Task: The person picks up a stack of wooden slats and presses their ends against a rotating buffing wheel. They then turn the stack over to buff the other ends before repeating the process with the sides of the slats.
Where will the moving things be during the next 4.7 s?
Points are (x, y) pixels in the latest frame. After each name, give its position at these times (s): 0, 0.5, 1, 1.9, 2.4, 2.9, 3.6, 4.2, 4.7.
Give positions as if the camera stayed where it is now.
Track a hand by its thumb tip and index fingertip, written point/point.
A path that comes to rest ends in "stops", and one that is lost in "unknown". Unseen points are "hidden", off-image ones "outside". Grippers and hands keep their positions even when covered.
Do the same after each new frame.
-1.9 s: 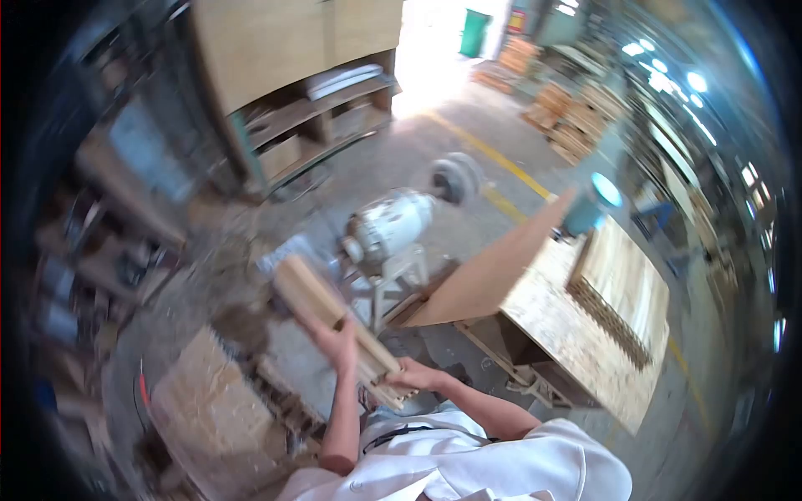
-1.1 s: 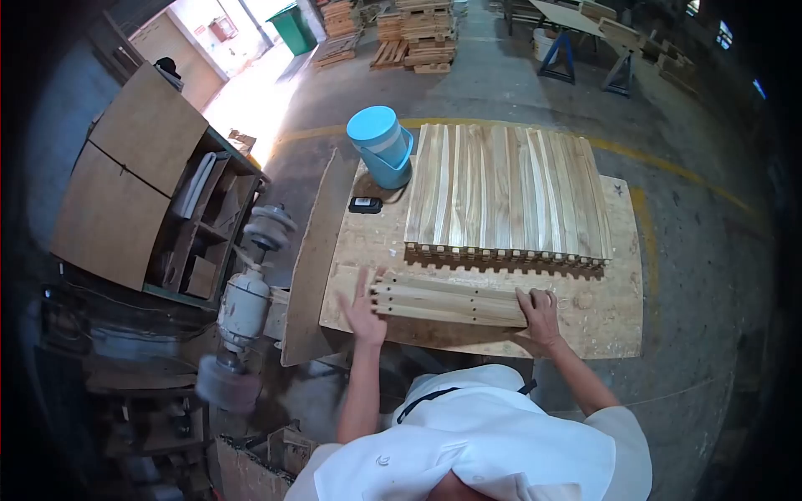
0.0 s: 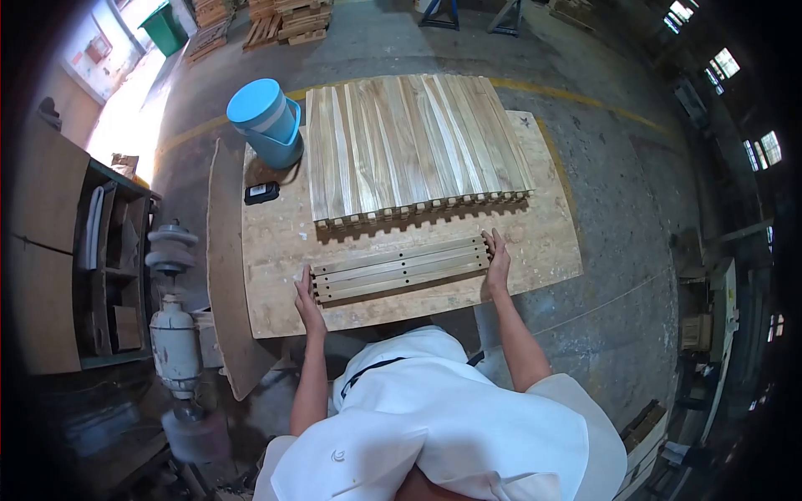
first bundle of wooden slats: (401, 268) (402, 269) (404, 266) (404, 267) (408, 266) (425, 266) (541, 150) (514, 133) (513, 138)
left hand: (294, 279)/(305, 264) (294, 282)/(302, 266) (295, 279)/(303, 263) (302, 277)/(305, 265) (287, 289)/(286, 278) (312, 339)/(308, 330) (397, 374)/(393, 379) (415, 379)/(416, 384) (438, 401)/(439, 401)
right hand: (504, 239)/(493, 230) (508, 241)/(501, 231) (468, 254)/(483, 226) (481, 255)/(493, 238) (429, 289)/(418, 250) (450, 285)/(432, 254) (546, 139)/(537, 142) (521, 125)/(515, 132) (518, 129)/(512, 128)

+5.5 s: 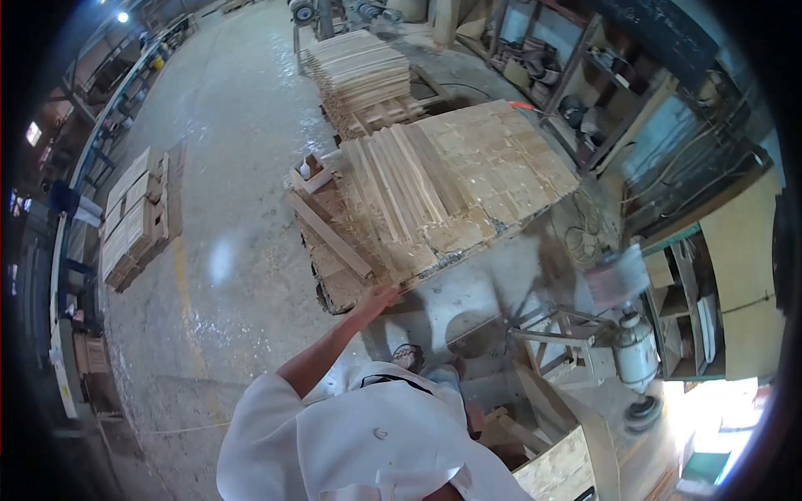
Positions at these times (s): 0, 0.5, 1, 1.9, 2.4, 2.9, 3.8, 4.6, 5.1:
second bundle of wooden slats: (432, 173) (432, 173) (432, 173) (437, 168) (438, 158) (471, 154) (474, 166) (470, 160) (473, 168)
left hand: (396, 286)/(399, 291) (424, 228)/(425, 230) (372, 309)/(371, 313) (387, 220)/(386, 222) (446, 201)/(433, 194) (481, 185)/(472, 180) (477, 187)/(455, 185) (478, 208)/(464, 192) (455, 205)/(444, 182)
right hand: (460, 405)/(461, 407) (480, 226)/(480, 231) (450, 196)/(460, 201) (436, 193)/(449, 198) (450, 191)/(457, 197) (493, 190)/(498, 189) (486, 202)/(496, 195) stops

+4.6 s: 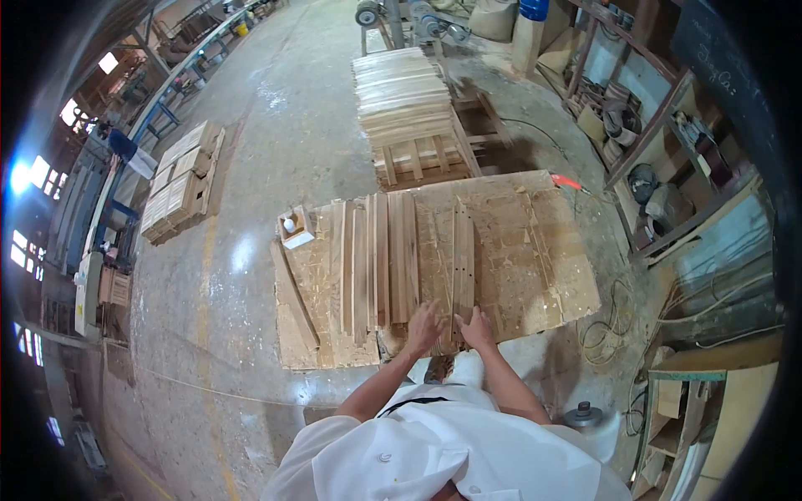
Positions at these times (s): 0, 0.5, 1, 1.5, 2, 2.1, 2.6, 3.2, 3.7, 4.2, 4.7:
second bundle of wooden slats: (462, 257) (462, 268) (463, 267) (462, 267) (462, 265) (460, 268) (460, 265) (455, 269) (460, 249) (495, 231) (484, 262)
left hand: (443, 323)/(434, 299) (420, 311)/(414, 283) (421, 322)/(419, 309) (429, 328)/(434, 309) (430, 303)/(416, 282) (432, 301)/(415, 286) (446, 328)/(439, 303) (441, 318)/(436, 315) outside outside/(261, 490) outside
right hand: (456, 316)/(476, 306) (456, 320)/(476, 307) (455, 324)/(474, 306) (456, 323)/(471, 307) (455, 323)/(473, 310) (453, 324)/(472, 310) (458, 320)/(474, 308) (445, 285)/(478, 263) (456, 260)/(485, 238) (483, 248)/(522, 208) (470, 280)/(499, 248)

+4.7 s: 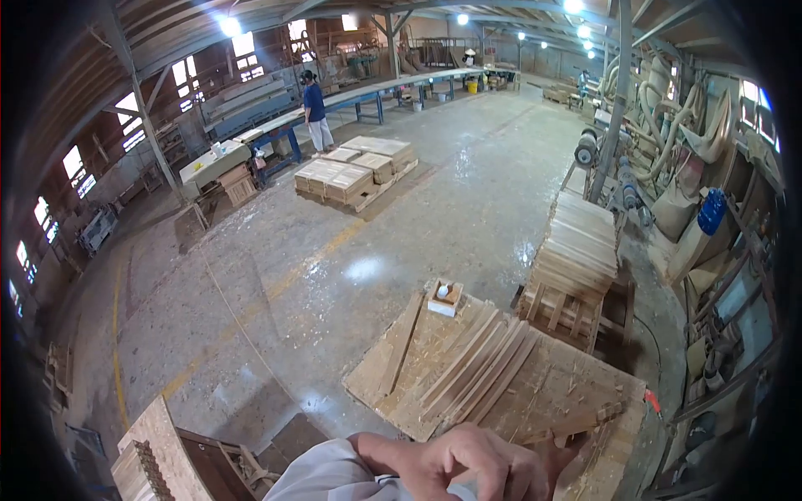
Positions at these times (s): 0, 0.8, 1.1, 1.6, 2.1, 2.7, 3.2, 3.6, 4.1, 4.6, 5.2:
second bundle of wooden slats: (566, 426) (550, 429) (518, 430) (478, 475) outside outside outside outside outside outside outside
left hand: outside (525, 451)/(552, 412) (477, 466)/(516, 430) (469, 476)/(489, 460) outside outside unknown
right hand: (551, 433)/(587, 423) (519, 443)/(554, 428) (481, 456)/(514, 437) outside outside outside outside outside outside outside outside

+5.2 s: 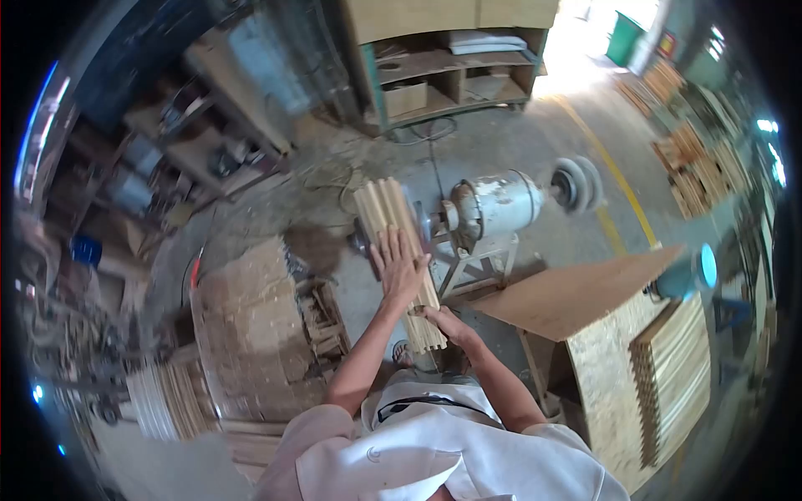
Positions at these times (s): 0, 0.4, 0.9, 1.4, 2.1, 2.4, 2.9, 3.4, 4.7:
second bundle of wooden slats: (400, 263) (403, 272) (388, 244) (397, 264) (398, 236) (399, 260) (392, 246) (405, 282) (394, 248)
left hand: (427, 256)/(400, 230) (432, 266)/(402, 240) (427, 229)/(404, 199) (440, 255)/(422, 219) (415, 222)/(391, 196) (418, 235)/(392, 208) (411, 214)/(385, 191) unknown
right hand: (418, 315)/(415, 322) (426, 323)/(420, 327) (415, 274)/(386, 287) (431, 290)/(396, 303) (408, 268)/(389, 279) (412, 304)/(399, 307) (412, 290)/(405, 297) (424, 328)/(417, 332) (418, 289)/(409, 293)

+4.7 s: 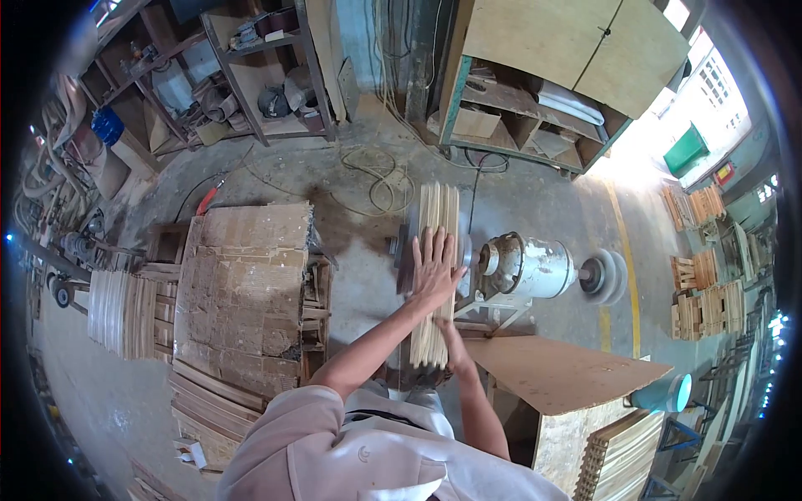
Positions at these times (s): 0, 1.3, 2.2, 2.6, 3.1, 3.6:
second bundle of wooden slats: (435, 274) (412, 290) (302, 318) (404, 316) (441, 304) (437, 270)
left hand: (463, 266)/(448, 234) (422, 297)/(375, 267) (350, 349)/(352, 310) (412, 329)/(444, 343) (437, 312)/(477, 324) (432, 319)/(466, 273)
right hand: (441, 322)/(427, 320) (412, 329)/(395, 331) (319, 354)/(317, 372) (407, 356)/(386, 371) (445, 366)/(409, 360) (438, 330)/(423, 324)

